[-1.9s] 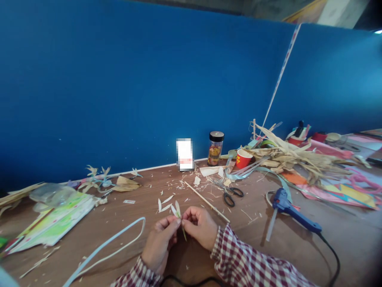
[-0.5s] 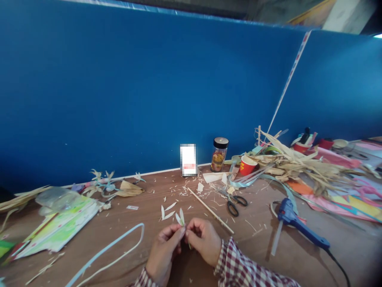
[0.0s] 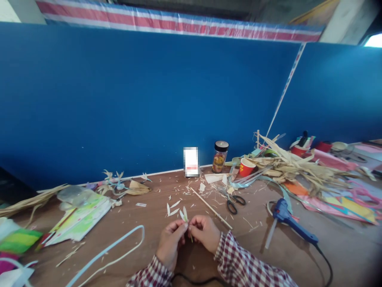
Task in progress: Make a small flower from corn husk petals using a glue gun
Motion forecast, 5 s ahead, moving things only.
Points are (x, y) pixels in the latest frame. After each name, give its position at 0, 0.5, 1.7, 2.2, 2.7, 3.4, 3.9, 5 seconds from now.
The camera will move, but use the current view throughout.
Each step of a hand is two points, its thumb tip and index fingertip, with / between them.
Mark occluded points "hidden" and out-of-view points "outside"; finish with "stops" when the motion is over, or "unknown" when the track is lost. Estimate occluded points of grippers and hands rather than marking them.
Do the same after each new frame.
blue hot glue gun: (285, 215) (285, 215) (285, 215) (285, 215) (285, 215) (286, 213) (292, 211) (250, 212)
right hand: (188, 226)/(190, 231) (188, 224)/(189, 230) (190, 220)/(192, 224) (191, 217)/(193, 223) (191, 217)/(191, 222) (289, 223)/(288, 214) (309, 228)/(304, 216) (252, 229)/(249, 235)

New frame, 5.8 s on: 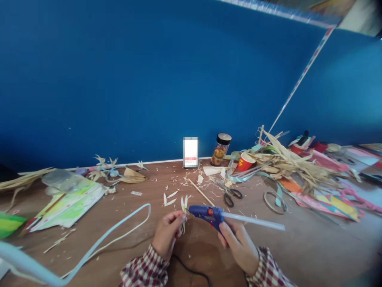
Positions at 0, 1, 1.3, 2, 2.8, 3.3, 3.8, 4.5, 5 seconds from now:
blue hot glue gun: (212, 216) (211, 219) (211, 219) (211, 219) (219, 209) (215, 212) (212, 215) stops
right hand: (220, 223)/(223, 241) (219, 228)/(214, 230) (218, 228)/(214, 231) (218, 228)/(214, 228) (225, 220)/(217, 224) (223, 219)/(209, 224) (219, 224)/(210, 226) (220, 225)/(211, 227) unknown

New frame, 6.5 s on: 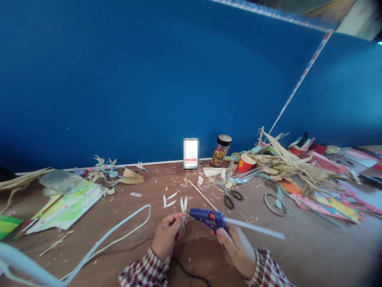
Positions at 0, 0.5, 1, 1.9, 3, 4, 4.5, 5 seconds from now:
small corn husk flower with stem: (184, 211) (184, 211) (184, 211) (190, 215) (161, 202) (176, 208) (179, 209) (180, 209)
blue hot glue gun: (212, 219) (212, 219) (211, 220) (281, 213) stops
pale corn husk petal: (172, 195) (172, 195) (172, 195) (172, 195) (175, 195) (184, 206) (182, 209) (182, 205)
left hand: (184, 214)/(186, 222) (184, 214)/(186, 222) (185, 214)/(186, 222) (190, 221)/(190, 221) (164, 205)/(163, 204) (179, 211)/(179, 213) (180, 213)/(181, 214) (181, 214)/(181, 214)
right hand: (219, 229)/(212, 226) (219, 229)/(214, 235) (219, 230)/(214, 237) (281, 221)/(290, 221) (179, 194)/(179, 194) (184, 206)/(185, 206) stops

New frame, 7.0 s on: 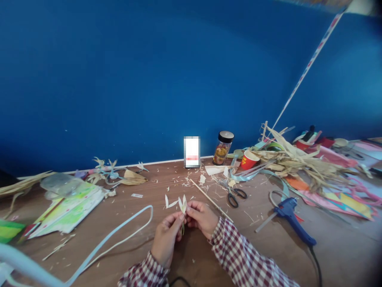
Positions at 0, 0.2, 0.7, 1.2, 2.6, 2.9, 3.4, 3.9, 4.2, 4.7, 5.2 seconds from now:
left hand: (182, 214)/(186, 218) (182, 214)/(185, 219) (182, 214)/(185, 219) (182, 215)/(185, 218) (183, 215)/(182, 212) (181, 214)/(180, 211) (181, 213)/(181, 214) (183, 216)/(184, 215) (183, 216)/(182, 212) (184, 216)/(183, 214) (183, 215)/(183, 215)
right hand: (185, 207)/(185, 213) (185, 207)/(184, 211) (184, 211)/(185, 212) (184, 210)/(183, 212) (184, 210)/(182, 210) (183, 212)/(183, 216) (182, 214)/(183, 221) (186, 210)/(183, 208) (185, 211)/(183, 210) stops

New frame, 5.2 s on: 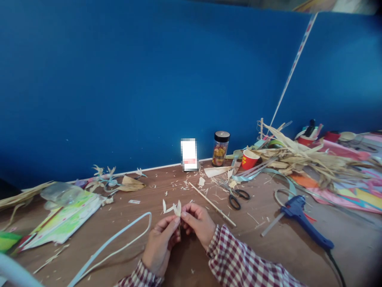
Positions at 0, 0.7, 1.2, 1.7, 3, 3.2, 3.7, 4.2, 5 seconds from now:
left hand: (179, 218)/(180, 219) (181, 219)/(182, 220) (181, 221)/(181, 221) (180, 221)/(182, 223) (181, 220)/(184, 222) (182, 221)/(185, 222) (182, 221)/(185, 223) (180, 218)/(183, 217) (183, 221)/(186, 224)

